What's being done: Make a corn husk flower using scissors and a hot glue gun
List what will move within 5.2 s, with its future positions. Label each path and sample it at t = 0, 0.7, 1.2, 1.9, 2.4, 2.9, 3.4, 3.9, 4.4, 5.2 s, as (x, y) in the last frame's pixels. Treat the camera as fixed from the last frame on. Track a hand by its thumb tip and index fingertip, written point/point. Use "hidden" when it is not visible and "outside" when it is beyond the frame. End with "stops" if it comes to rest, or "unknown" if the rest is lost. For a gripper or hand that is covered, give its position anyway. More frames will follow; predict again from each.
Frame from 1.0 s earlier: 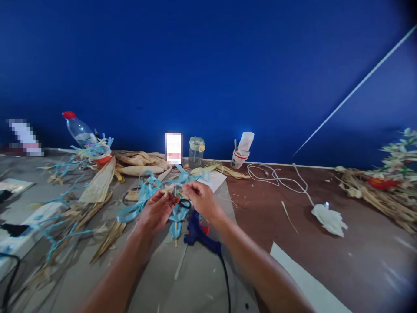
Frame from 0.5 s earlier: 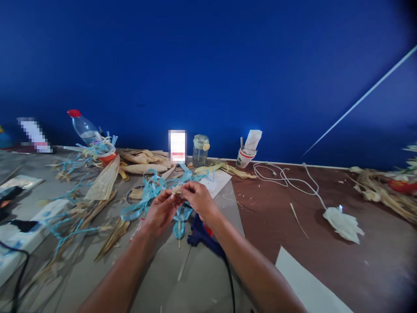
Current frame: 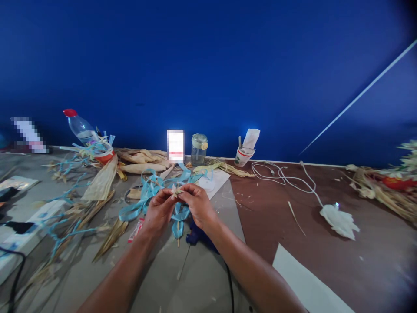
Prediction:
small corn husk flower: (175, 192) (174, 190) (173, 191) (176, 190) (177, 190) (178, 188) (176, 190) (175, 192) (181, 199) (182, 202)
left hand: (178, 195)/(175, 193) (175, 196)/(172, 195) (175, 195)/(171, 195) (177, 197)/(174, 193) (176, 200)/(177, 195) (172, 193)/(174, 191) (175, 195)/(174, 197) (175, 197)/(174, 199) (182, 203)/(180, 206) (182, 207)/(180, 207)

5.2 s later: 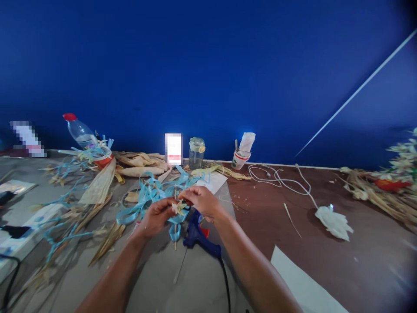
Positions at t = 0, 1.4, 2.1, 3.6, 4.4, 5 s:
blue hot glue gun: (195, 232) (209, 213) (180, 214) (179, 215) stops
small corn husk flower: (180, 205) (166, 189) stops
left hand: (179, 210)/(178, 210) (168, 194)/(169, 198) (168, 194)/(169, 195) stops
right hand: (180, 193)/(181, 199) (209, 226)/(198, 223) (180, 229)/(181, 223) (180, 227)/(179, 223) (180, 230)/(177, 226) (180, 230)/(179, 227)

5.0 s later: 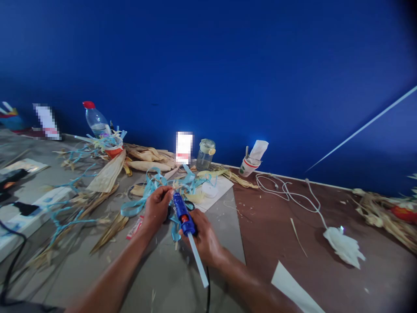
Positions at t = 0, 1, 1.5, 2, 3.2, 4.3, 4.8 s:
blue hot glue gun: (183, 216) (184, 216) (185, 217) (192, 215) (191, 216) stops

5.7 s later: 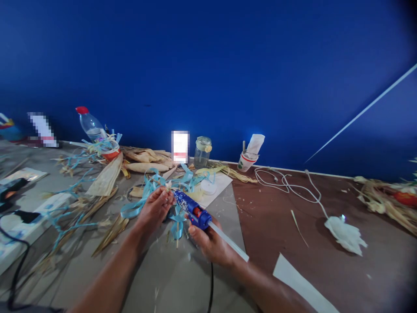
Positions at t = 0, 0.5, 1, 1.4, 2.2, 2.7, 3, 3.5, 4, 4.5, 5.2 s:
blue hot glue gun: (195, 212) (197, 207) (198, 205) (195, 210) (199, 205) (200, 204) (205, 204) (195, 209) (193, 213) (188, 219) (188, 219)
small corn husk flower: (168, 185) (169, 185) (168, 185) (167, 185) (168, 186) (168, 186) (167, 186) (164, 183) (170, 188) (180, 192) (183, 195)
left hand: (170, 192)/(167, 193) (172, 190)/(166, 194) (172, 192)/(167, 195) (170, 191)/(166, 192) (172, 193)/(166, 195) (170, 194)/(166, 197) (169, 193)/(166, 197) (167, 190)/(166, 191) (173, 192)/(170, 194) (178, 196)/(177, 198) (181, 198)/(180, 200)
right hand: (190, 225)/(189, 225) (195, 219)/(186, 217) (196, 219)/(186, 218) (190, 226)/(185, 221) (196, 217)/(187, 219) (198, 216)/(187, 217) (201, 219)/(193, 211) (197, 219)/(198, 210) (196, 218)/(198, 209) (177, 197)/(180, 195) (179, 198)/(183, 199)

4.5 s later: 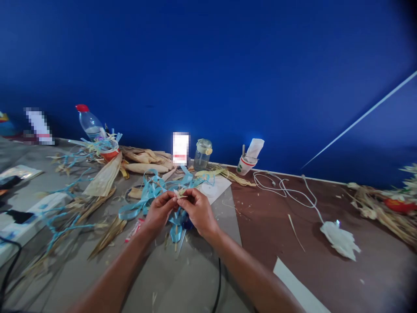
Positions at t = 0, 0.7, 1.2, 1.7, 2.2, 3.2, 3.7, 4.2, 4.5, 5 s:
small corn husk flower: (180, 195) (183, 198) (184, 199) (183, 201) (184, 200) (173, 197) (183, 196) (187, 190) (186, 192) (189, 187)
long light blue ribbon: (147, 190) (147, 190) (147, 190) (147, 190) (147, 190) (147, 190) (147, 190) (147, 190) (147, 190) (159, 189)
left hand: (178, 198)/(176, 200) (181, 201)/(180, 203) (183, 204)/(181, 198) (184, 205)/(179, 204) (183, 203)/(179, 203) (176, 200)/(175, 196) (171, 191)/(167, 193) (160, 187)/(160, 191) (156, 187)/(157, 196) (156, 188)/(155, 190)
right hand: (177, 199)/(180, 198) (180, 200)/(184, 202) (184, 199)/(185, 203) (185, 202)/(186, 207) (186, 201)/(186, 206) (178, 204)/(177, 204) (185, 199)/(185, 201) (190, 195)/(189, 197) stops

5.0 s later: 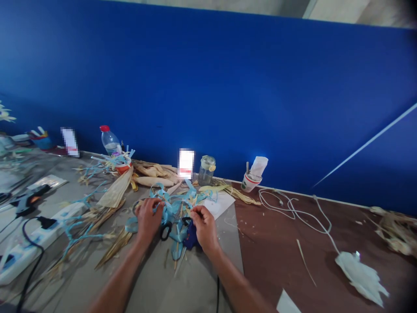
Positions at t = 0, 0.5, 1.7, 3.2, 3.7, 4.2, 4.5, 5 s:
small corn husk flower: (192, 203) (194, 202) (200, 198) (238, 118) (202, 154) (190, 161) (189, 176) (181, 189)
long light blue ribbon: (164, 204) (162, 202) (164, 198) (175, 184) (168, 189) (166, 197) (164, 199) (156, 199)
left hand: (161, 202)/(161, 204) (153, 200)/(152, 198) (171, 209)/(176, 206) (145, 198)/(149, 198) (147, 196)/(153, 192) (148, 198)/(145, 190) (156, 202)/(149, 188) (168, 203)/(172, 202)
right hand: (193, 211)/(191, 214) (196, 209)/(195, 212) (199, 207)/(200, 210) (225, 132)/(226, 136) (200, 165)/(204, 167) (191, 170)/(193, 173) (191, 183)/(191, 185) (178, 197)/(179, 202)

